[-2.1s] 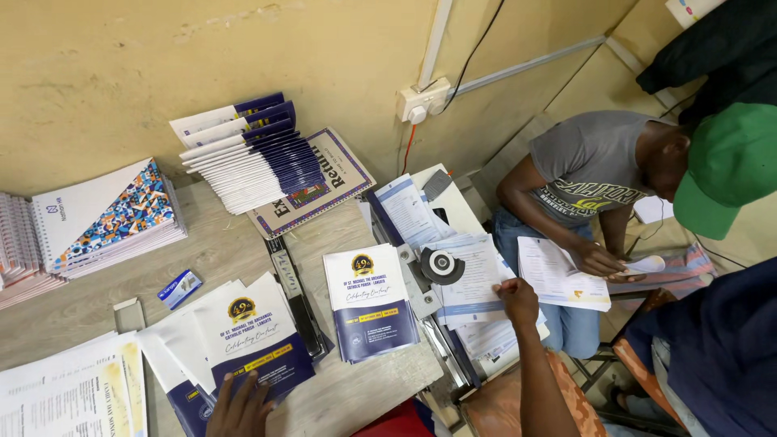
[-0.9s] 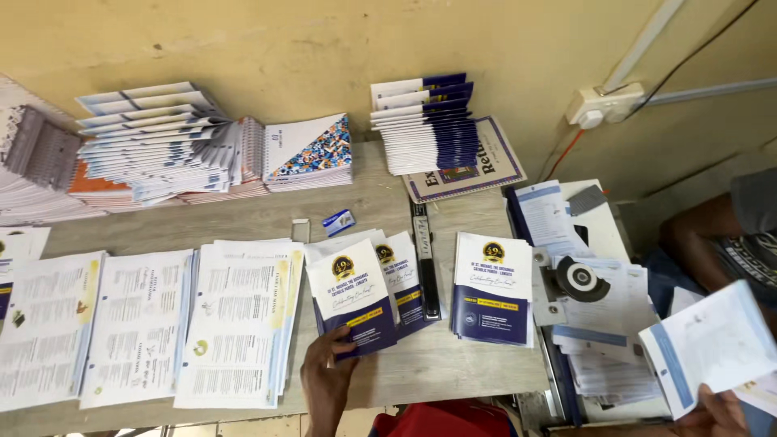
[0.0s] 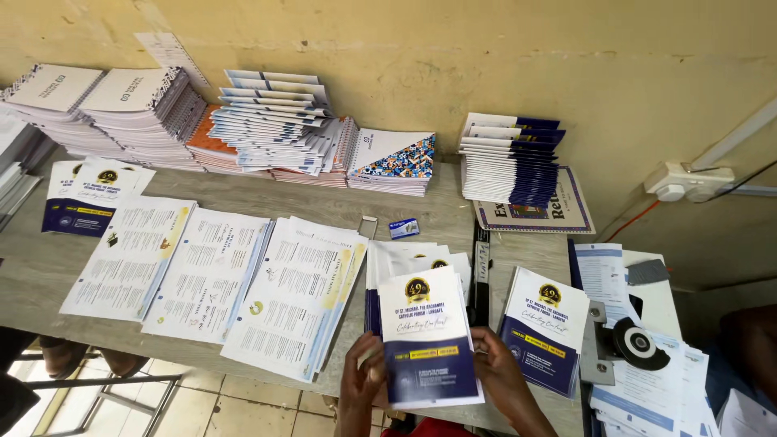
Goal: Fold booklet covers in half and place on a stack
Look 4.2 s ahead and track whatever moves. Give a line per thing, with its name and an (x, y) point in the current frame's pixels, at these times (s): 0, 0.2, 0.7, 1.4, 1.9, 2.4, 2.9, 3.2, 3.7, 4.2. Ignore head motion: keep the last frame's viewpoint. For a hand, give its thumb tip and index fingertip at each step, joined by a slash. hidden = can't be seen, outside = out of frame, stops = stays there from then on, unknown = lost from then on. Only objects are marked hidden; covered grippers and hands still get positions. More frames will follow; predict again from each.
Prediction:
navy and white booklet cover: (427, 339) (419, 354) (465, 377) (548, 344) (565, 317) stops
navy and white booklet cover: (447, 263) (447, 263) (447, 263) (447, 263) (447, 263) (445, 277) (444, 289) stops
left hand: (383, 375)/(379, 344) (395, 355)/(390, 336) (437, 372)/(446, 365) (460, 368)/(456, 343) (437, 353)/(437, 339) unknown
right hand: (460, 356)/(457, 339) (455, 368)/(451, 349) (477, 380)/(466, 371) (539, 367)/(544, 360) (597, 347)/(612, 340) (658, 412)/(703, 420) (601, 405)/(622, 392) (620, 404)/(624, 397) (623, 413)/(629, 398) (602, 418)/(626, 399)

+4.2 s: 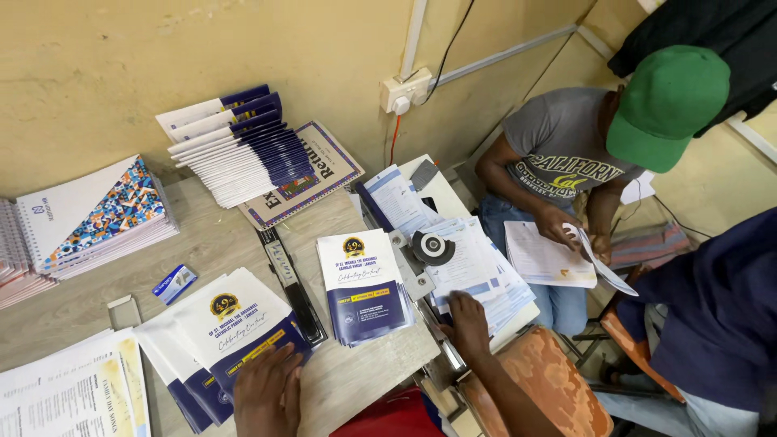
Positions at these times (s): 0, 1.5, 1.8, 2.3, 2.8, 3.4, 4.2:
navy and white booklet cover: (243, 333) (243, 333) (243, 333) (243, 333) (236, 357) (212, 364) (232, 416)
folded light blue inner pages: (461, 265) (328, 387) (324, 398) (367, 329) (388, 308) (365, 282) hidden
left hand: (294, 372)/(297, 359) (301, 410)/(313, 390) (289, 424)/(292, 412) (280, 394)/(260, 367) (280, 408)/(259, 384) (260, 404)/(253, 412) outside
right hand: (440, 324)/(446, 298) (355, 386)/(346, 376) (326, 402)/(318, 403) (366, 366)/(368, 351) (383, 350)/(392, 328) (352, 335)/(357, 304) (259, 415)/(247, 398)

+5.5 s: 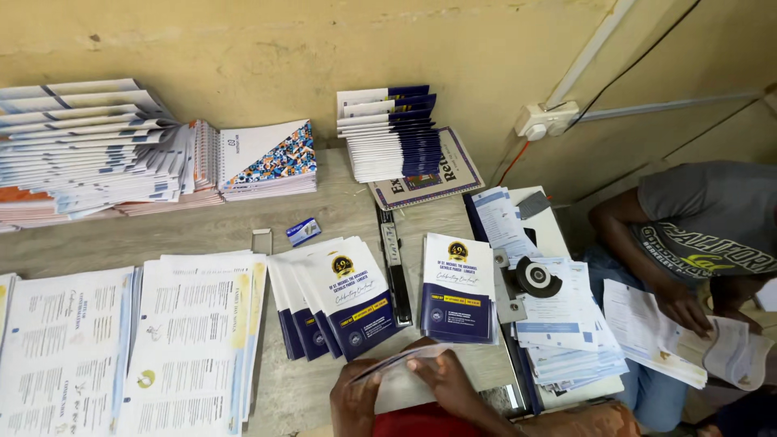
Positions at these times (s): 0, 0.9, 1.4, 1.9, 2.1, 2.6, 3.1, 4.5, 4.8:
navy and white booklet cover: (352, 296) (352, 296) (363, 295) (376, 303) (360, 307) (361, 341) (328, 357) (376, 381) (403, 355)
folded light blue inner pages: (552, 306) (552, 306) (552, 306) (569, 294) (597, 307) (423, 269) (373, 337) hidden hidden
left hand: (377, 375)/(377, 365) (350, 344)/(354, 330) (358, 359)/(348, 356) (348, 338)/(336, 344) (329, 343)/(313, 327) (331, 374)/(319, 349) (315, 378)/(313, 383) (324, 399)/(345, 387) (363, 378)/(364, 365)
right hand: (410, 363)/(422, 364) (569, 319)/(581, 308) (537, 334)/(545, 320) (595, 330)/(595, 319) (648, 333)/(646, 327) (457, 328)/(442, 312) (356, 410)/(345, 408) (378, 383)/(381, 374) (425, 360)/(426, 343)

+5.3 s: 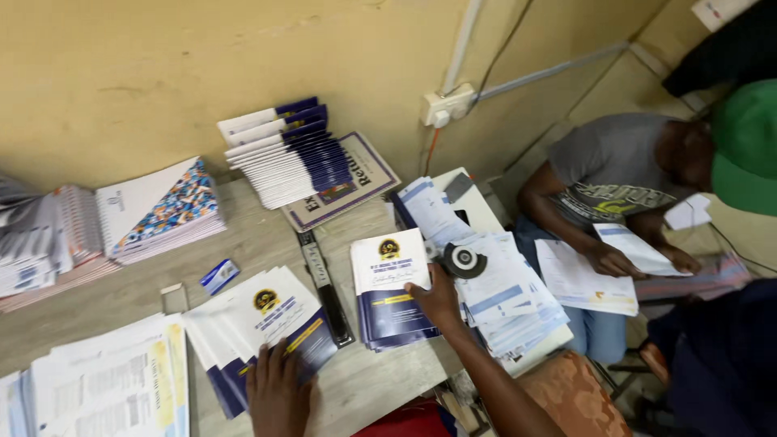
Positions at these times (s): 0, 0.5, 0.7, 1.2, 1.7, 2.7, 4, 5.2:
navy and white booklet cover: (282, 325) (282, 325) (271, 336) (263, 340) (261, 371) (283, 415) (284, 430) (496, 271)
folded light blue inner pages: (492, 279) (492, 279) (492, 279) (515, 263) (462, 232) hidden hidden hidden
left hand: (311, 382)/(297, 354) (288, 400)/(276, 377) (269, 399)/(265, 380) (264, 405)/(265, 388) (270, 418)/(257, 430) (267, 424)/(279, 416) outside (300, 370)/(287, 358)
right hand: (410, 284)/(420, 267) (472, 324)/(488, 292) (479, 321)/(485, 302) (543, 289)/(538, 279) (494, 263)/(498, 259) outside (298, 416)/(302, 409) (519, 278)/(535, 278)

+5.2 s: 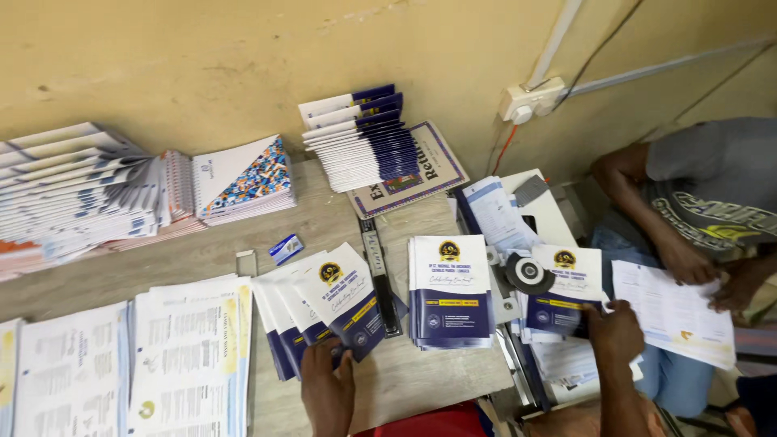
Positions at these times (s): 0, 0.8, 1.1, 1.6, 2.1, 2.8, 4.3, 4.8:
navy and white booklet cover: (563, 291) (553, 295) (553, 295) (553, 295) (557, 288) (578, 286) (456, 293) hidden
left hand: (349, 355)/(338, 342) (348, 359)/(344, 346) (344, 363)/(342, 350) (350, 362)/(343, 347) (370, 353)/(372, 339) (390, 351)/(398, 341) (426, 314)/(416, 292) (426, 323)/(412, 298)
right hand: (589, 304)/(610, 308) (420, 342)/(428, 308) (421, 346)/(432, 308) (468, 329)/(473, 312) (520, 330)/(534, 303) (587, 327)/(585, 312) (456, 339)/(453, 329) (465, 333)/(466, 324)

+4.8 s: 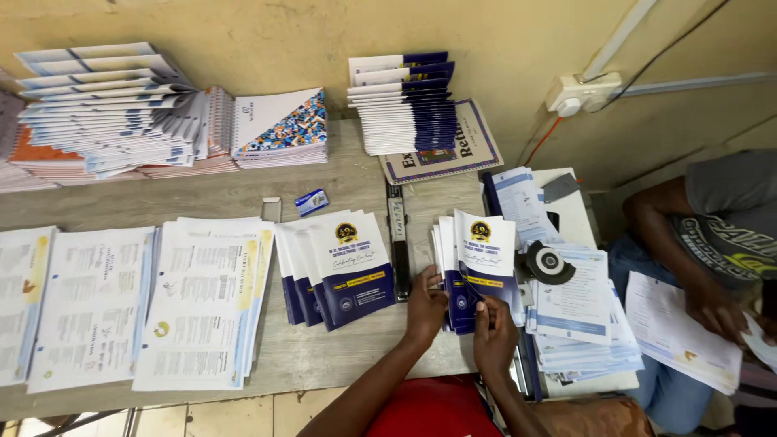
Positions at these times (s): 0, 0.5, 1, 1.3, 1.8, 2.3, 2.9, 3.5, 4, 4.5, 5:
stack of navy and white booklets: (478, 269) (483, 268) (484, 267) (484, 267) (477, 273) (478, 275) (496, 315) (492, 317) (508, 304) (347, 196) (283, 126)
left hand: (445, 291)/(434, 266) (464, 287)/(454, 271) (469, 287)/(458, 272) (467, 287)/(454, 271) (447, 287)/(441, 276) (461, 274)/(445, 269) (464, 312)/(467, 306) (476, 317)/(472, 289) (475, 299)/(464, 293) (326, 213)/(328, 202) (315, 153)/(298, 148)
right hand: (483, 307)/(484, 299) (492, 302)/(494, 298) (492, 302)/(493, 297) (495, 302)/(493, 297) (476, 313)/(475, 306) (470, 326)/(469, 315) (498, 324)/(506, 291) (490, 324)/(499, 302) (491, 309)/(498, 301) (441, 198)/(436, 188) (505, 262)/(499, 260)

